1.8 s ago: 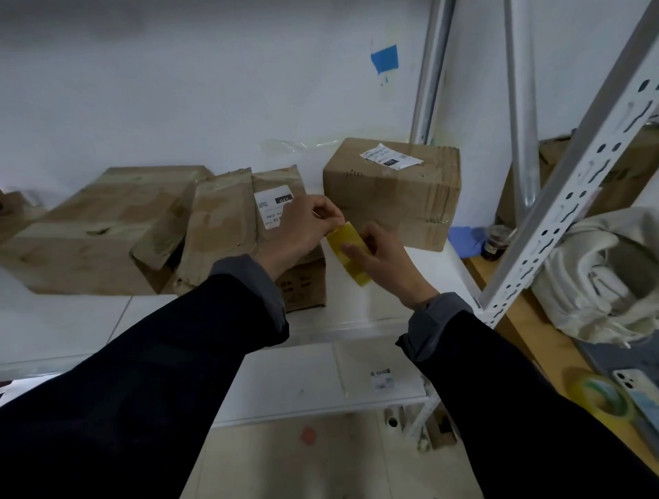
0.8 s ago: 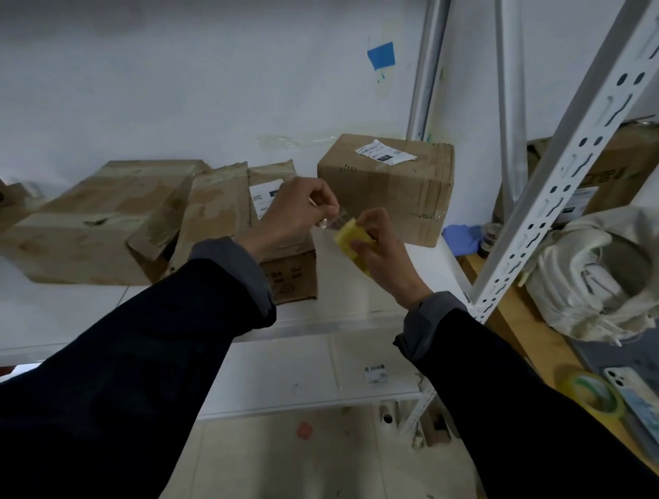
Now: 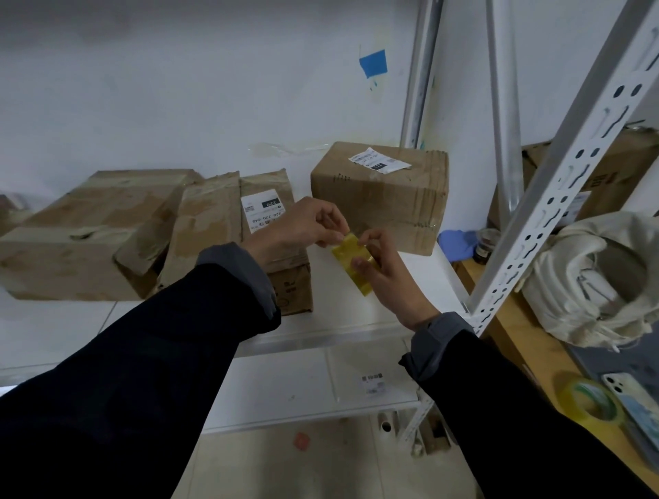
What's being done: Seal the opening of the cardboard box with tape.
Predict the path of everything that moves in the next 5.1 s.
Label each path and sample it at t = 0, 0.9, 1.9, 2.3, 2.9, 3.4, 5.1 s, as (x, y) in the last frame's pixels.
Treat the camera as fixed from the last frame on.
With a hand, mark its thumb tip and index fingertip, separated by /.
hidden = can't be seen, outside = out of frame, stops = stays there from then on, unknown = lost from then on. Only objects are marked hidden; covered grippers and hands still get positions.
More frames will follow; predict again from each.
yellowish roll of packing tape: (354, 262) (323, 288) (301, 277) stops
worn cardboard box with white label: (235, 237) (232, 246) (228, 248) (232, 244) (241, 250) (240, 248) (212, 243)
left hand: (343, 237)/(345, 231) (244, 227)/(229, 206) (210, 259)/(167, 231) (227, 201)/(198, 172) (247, 201)/(246, 186) (245, 195)/(248, 187) (153, 262)/(182, 259)
right hand: (358, 255)/(361, 242) (331, 281)/(333, 277) (282, 235)/(306, 209) (262, 195)/(275, 166) (248, 201)/(248, 190) (247, 196)/(246, 193) (295, 251)/(287, 253)

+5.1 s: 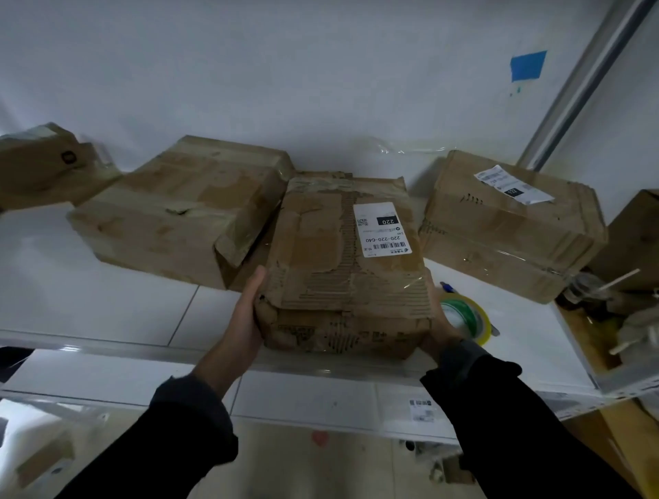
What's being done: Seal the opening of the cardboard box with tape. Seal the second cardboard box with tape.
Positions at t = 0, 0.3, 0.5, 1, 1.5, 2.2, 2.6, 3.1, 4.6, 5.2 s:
worn cardboard box with white label: (345, 263) (335, 257) (329, 257) (318, 251) (322, 251) (256, 248) (188, 256) (152, 221) stops
large flat cardboard box with open flaps: (185, 211) (185, 211) (185, 211) (191, 206) (175, 199) (147, 107) (151, 96) (254, 84) (336, 211) (357, 218)
left hand: (268, 267)/(290, 263) (270, 245)/(284, 255) (211, 255)/(208, 276) (169, 210)/(181, 240) (147, 198)/(180, 208) (82, 111)/(135, 145) (76, 97)/(133, 129) (179, 94)/(220, 121) (283, 183)/(276, 198) (401, 204)/(405, 136)
right hand: (409, 277)/(406, 280) (407, 252)/(381, 261) (411, 245)/(379, 248) (398, 240)/(378, 239) (401, 240)/(381, 238) (334, 221)/(321, 232) (248, 185)/(251, 206) (297, 173)/(288, 156) (397, 151)/(389, 176) (475, 133)/(459, 136)

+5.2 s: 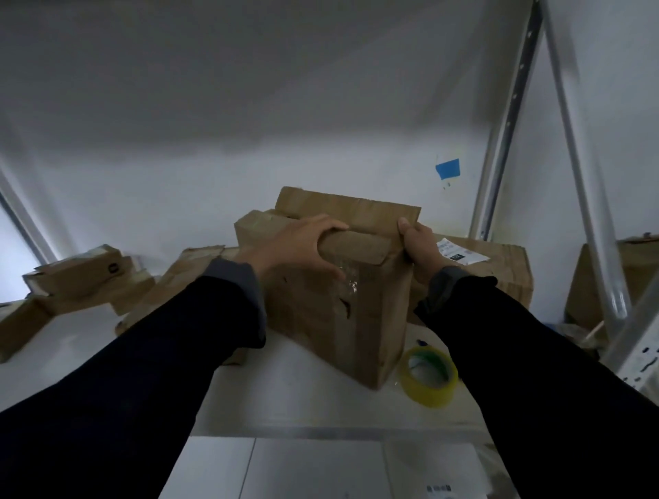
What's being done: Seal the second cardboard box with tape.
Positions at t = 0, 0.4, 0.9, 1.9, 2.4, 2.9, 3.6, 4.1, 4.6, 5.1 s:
large flat cardboard box with open flaps: (327, 288) (325, 288) (317, 289) (316, 306) (325, 322) (346, 308) (316, 299) (311, 292) (308, 286) (304, 285)
left hand: (348, 272)/(348, 227) (350, 248)/(328, 236) (357, 250)/(329, 242) (322, 252)/(329, 240) (327, 246)/(288, 219) (318, 226)/(326, 248) (336, 263)/(319, 227) (293, 273)/(324, 224) (326, 276)/(321, 209) (372, 321)/(367, 320)
right hand: (401, 220)/(392, 223) (407, 215)/(394, 223) (396, 215)/(392, 219) (397, 232)/(386, 231) (386, 261)/(379, 271) (371, 244)/(359, 244) (385, 265)/(392, 254) (387, 268)/(394, 256) (432, 338)/(433, 344) (436, 363)/(421, 353)

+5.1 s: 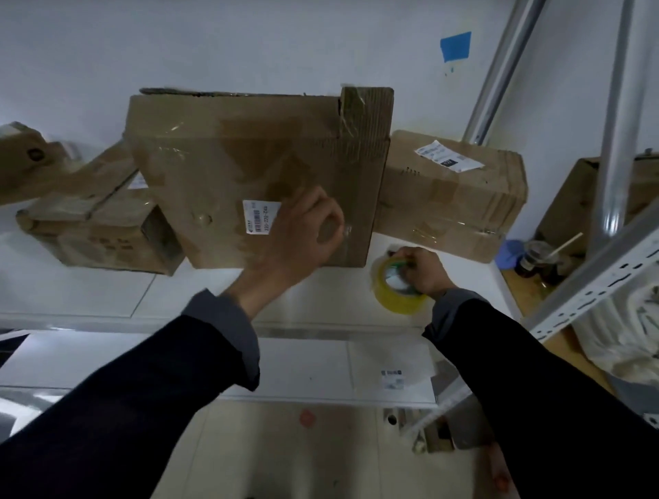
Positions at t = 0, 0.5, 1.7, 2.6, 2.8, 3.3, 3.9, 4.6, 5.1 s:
yellowish roll of packing tape: (401, 284) (384, 291) (334, 288) (317, 287) (311, 288) (315, 292) (322, 297) (328, 298) (326, 290)
blue pen: (376, 248) (376, 248) (376, 248) (376, 248) (376, 248) (376, 248) (376, 248) (376, 248) (398, 264)
left hand: (341, 225)/(336, 223) (354, 288)/(359, 277) (322, 261)/(310, 241) (307, 261)/(299, 255) (297, 271)/(294, 268) (281, 285)/(289, 287) (297, 294)/(299, 293) (329, 248)/(318, 238) (334, 279)/(328, 232)
right hand: (405, 272)/(391, 262) (399, 276)/(387, 260) (351, 281)/(340, 263) (302, 284)/(315, 282) (294, 293)/(309, 280) (294, 308)/(308, 294) (301, 315)/(312, 295) (325, 267)/(324, 279) (396, 265)/(398, 258)

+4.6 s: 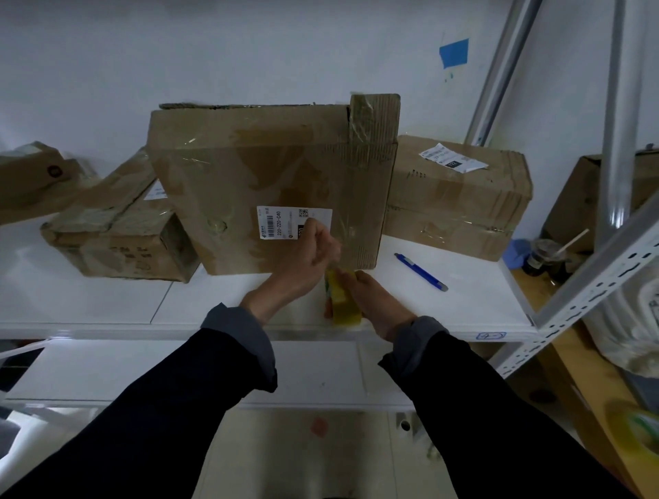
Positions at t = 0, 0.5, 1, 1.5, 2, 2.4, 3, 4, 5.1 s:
yellowish roll of packing tape: (343, 297) (343, 280) (348, 276) (341, 277) (337, 275) (339, 275) (344, 274) (363, 297) (392, 310)
blue pen: (421, 272) (411, 265) (407, 260) (353, 264) (344, 263) (340, 262) (400, 277) (413, 291) (413, 291)
left hand: (342, 250)/(331, 240) (347, 280)/(341, 235) (349, 281)/(337, 229) (348, 280)/(336, 230) (348, 277)/(336, 232) (349, 275)/(335, 232) (352, 287)/(338, 230) (364, 298)/(359, 234) (344, 274)/(351, 235)
right hand: (338, 268)/(337, 281) (406, 266)/(407, 259) (408, 264)/(400, 249) (367, 271)/(354, 260) (363, 274)/(350, 263) (363, 282)/(352, 270) (410, 283)/(408, 284) (358, 294)/(365, 288) (363, 298)/(364, 289)

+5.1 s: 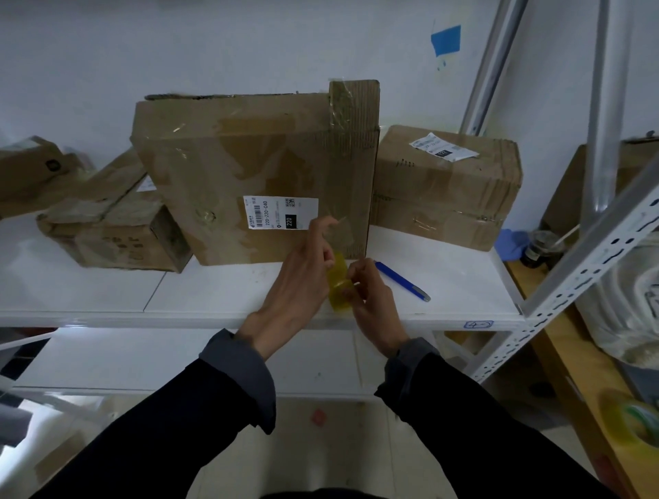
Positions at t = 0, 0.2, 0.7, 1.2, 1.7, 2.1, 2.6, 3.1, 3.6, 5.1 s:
yellowish roll of packing tape: (340, 285) (341, 280) (384, 271) (443, 244) (433, 240) (398, 231) (398, 231) (398, 231) (398, 231) hidden
strip of clear tape: (338, 233) (339, 230) (349, 225) (376, 210) (360, 191) (352, 169) (341, 107) (341, 62) (334, 99) (332, 100)
left hand: (327, 261)/(333, 222) (329, 260)/(336, 223) (350, 256)/(348, 224) (367, 217)/(363, 213) (353, 187)/(344, 187) (343, 159)/(338, 159) (338, 102)/(332, 89) (325, 28)/(311, 3) (333, 45)/(327, 88) (324, 76)/(329, 83)
right hand: (348, 285)/(349, 277) (351, 291)/(353, 283) (380, 280)/(387, 275) (423, 258)/(415, 243) (416, 259)/(407, 242) (399, 226)/(395, 213) (348, 106)/(350, 98) (359, 73)/(358, 66) (343, 106)/(347, 86) (335, 114)/(336, 95)

